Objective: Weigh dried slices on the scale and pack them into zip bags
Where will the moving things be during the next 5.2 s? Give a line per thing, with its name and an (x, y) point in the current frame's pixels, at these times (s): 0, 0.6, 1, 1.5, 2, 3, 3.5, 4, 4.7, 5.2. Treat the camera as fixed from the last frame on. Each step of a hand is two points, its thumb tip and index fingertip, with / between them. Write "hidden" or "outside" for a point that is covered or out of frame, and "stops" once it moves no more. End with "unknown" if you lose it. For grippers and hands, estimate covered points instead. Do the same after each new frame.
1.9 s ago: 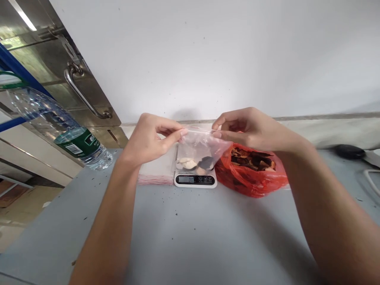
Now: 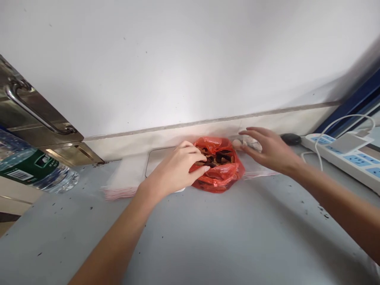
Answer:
bunch of round brown dried slices: hidden hidden hidden hidden hidden hidden (206, 156) (206, 158) (153, 158) (156, 166)
left hand: (206, 167)/(208, 167) (193, 161)/(193, 167) (194, 161)/(193, 165) (192, 163)/(191, 169) (195, 167)/(194, 169) (191, 165)/(185, 170) (188, 164)/(182, 170) (187, 164)/(183, 170) (134, 167)/(137, 163) (136, 170)/(139, 165)
right hand: (236, 146)/(232, 141) (206, 149)/(205, 151) (212, 156)/(214, 160) (215, 166)/(214, 163) (214, 166)/(207, 163) (215, 154)/(206, 152) (210, 160)/(203, 159) (210, 159)/(206, 161) (164, 163)/(159, 162) (163, 168)/(157, 158)

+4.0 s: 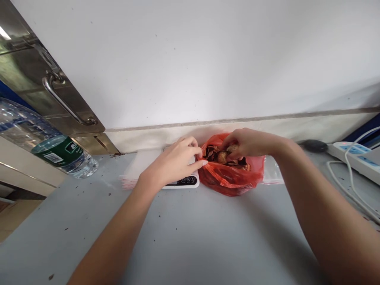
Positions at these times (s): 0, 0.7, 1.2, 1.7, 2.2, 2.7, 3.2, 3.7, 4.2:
clear zip bag with red seal: hidden (138, 173) (138, 173) (138, 173) (141, 167) (139, 165) (139, 162) (141, 165) (142, 164)
bunch of round brown dried slices: (224, 156) (173, 152) (173, 160) stops
dark dried slice: hidden hidden hidden (189, 156) (189, 155) (195, 142) hidden hidden hidden
left hand: (206, 160)/(200, 166) (152, 159)/(153, 156) (153, 162)/(154, 158) (142, 182)/(145, 169) (137, 178)/(142, 179) (135, 173)/(141, 174) (138, 170)/(138, 174) (139, 168)/(143, 166) (131, 179)/(143, 171)
right hand: (228, 158)/(223, 160) (182, 157)/(176, 156) (179, 163)/(172, 152) (188, 146)/(184, 145) (196, 158)/(185, 153) (204, 144)/(195, 144) (207, 146)/(197, 141) (217, 137)/(213, 141) (205, 131)/(198, 129)

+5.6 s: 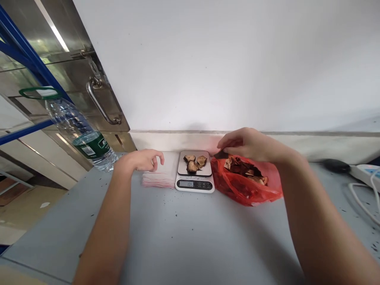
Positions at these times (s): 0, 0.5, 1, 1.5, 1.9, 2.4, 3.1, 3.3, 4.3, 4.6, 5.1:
clear zip bag with red seal: (163, 165) (163, 163) (163, 162) (163, 164) (163, 162) (162, 154) (176, 151) (165, 154) (171, 163) stops
bunch of round brown dried slices: (194, 163) (194, 163) (194, 163) (194, 163) (194, 163) (194, 163) (194, 163) (194, 163) (194, 160) (198, 160) (205, 156)
small dark dried slice: (221, 155) (226, 159) (232, 158) (201, 151) (198, 154) (197, 155) (196, 156) (195, 156) (195, 156) (195, 156) hidden
left hand: (148, 173)/(161, 168) (151, 172)/(164, 164) (155, 164)/(165, 158) (158, 166)/(164, 157) (159, 163)/(163, 156) (161, 154)/(164, 147) (185, 166)/(188, 133) (172, 161)/(172, 139) (177, 174)/(178, 161) (178, 174)/(178, 161) (181, 173)/(180, 162)
right hand: (227, 150)/(218, 154) (228, 154)/(225, 153) (239, 152)/(228, 153) (210, 151)/(203, 152) (202, 152)/(201, 157) (183, 154)/(172, 152) (172, 147)/(182, 142) (182, 146)/(191, 138) (198, 169)/(200, 167) (203, 167)/(204, 164) (206, 159)/(207, 159)

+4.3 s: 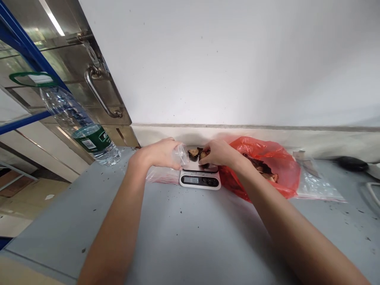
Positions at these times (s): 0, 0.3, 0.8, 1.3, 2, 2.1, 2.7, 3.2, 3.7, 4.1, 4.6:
clear zip bag with red seal: (175, 158) (176, 157) (177, 159) (178, 160) (173, 161) (173, 161) (166, 157) (171, 161) (193, 153) (207, 148) (216, 151)
bunch of round brown dried slices: (200, 155) (204, 155) (211, 151) (198, 149) (162, 170) (161, 171) (158, 166) (162, 169) (192, 170) (208, 157) (216, 161)
left hand: (182, 169)/(183, 156) (183, 169)/(183, 156) (186, 169)/(184, 157) (195, 168)/(191, 151) (191, 164)/(189, 153) (191, 166)/(190, 154) (183, 157)/(178, 149) (187, 164)/(185, 158) (207, 143)/(212, 137) (209, 141)/(206, 143) (210, 135)/(208, 138)
right hand: (203, 165)/(206, 162) (208, 163)/(211, 159) (212, 154)/(214, 154) (193, 159)/(189, 154) (216, 162)/(208, 163) (215, 162)/(208, 161) (189, 150)/(181, 148) (191, 150)/(196, 142) (212, 147)/(214, 141) (218, 140)/(233, 141) (231, 142)/(248, 148)

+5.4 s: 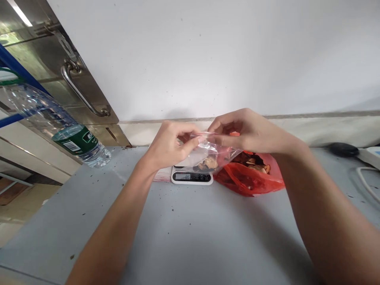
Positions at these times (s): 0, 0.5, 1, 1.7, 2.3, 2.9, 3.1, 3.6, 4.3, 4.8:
clear zip bag with red seal: (205, 154) (207, 154) (204, 153) (201, 149) (339, 103) (297, 159) (306, 164) stops
bunch of round brown dried slices: (207, 163) (210, 162) (207, 162) (197, 160) (300, 113) (281, 146) hidden hidden hidden (304, 159)
left hand: (204, 138)/(201, 149) (203, 136)/(202, 149) (193, 135)/(191, 149) (189, 130)/(193, 138) (240, 125)/(238, 140) (253, 175)/(253, 156) (247, 185)/(247, 153) (246, 183)/(225, 185) (236, 177)/(232, 162) (232, 170)/(226, 157)
right hand: (207, 144)/(216, 149) (203, 142)/(214, 147) (203, 142)/(220, 144) (218, 145)/(236, 147) (347, 106)/(326, 105) (288, 151)/(282, 141) (290, 140)/(272, 136) (256, 142)/(237, 134) (241, 173)/(238, 163) (243, 165)/(232, 156)

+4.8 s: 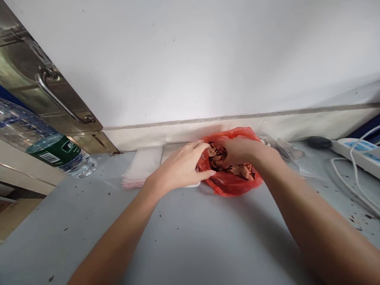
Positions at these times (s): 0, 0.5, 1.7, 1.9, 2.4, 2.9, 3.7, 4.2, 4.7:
bunch of long brown dried slices: hidden hidden (233, 144) (234, 144) (234, 140) (180, 149) (176, 158) stops
left hand: (214, 172)/(209, 158) (211, 167)/(208, 151) (204, 164)/(203, 154) (203, 163)/(202, 155) (196, 162)/(199, 155) (154, 163)/(153, 156) (137, 183)/(145, 173) (137, 174)/(143, 176) (137, 161)/(139, 162)
right hand: (228, 164)/(218, 156) (232, 162)/(225, 158) (228, 151)/(226, 151) (229, 150)/(226, 150) (227, 148)/(226, 147) (176, 150)/(176, 150) (184, 140)/(183, 137) (222, 154)/(227, 151) (193, 132)/(191, 135)

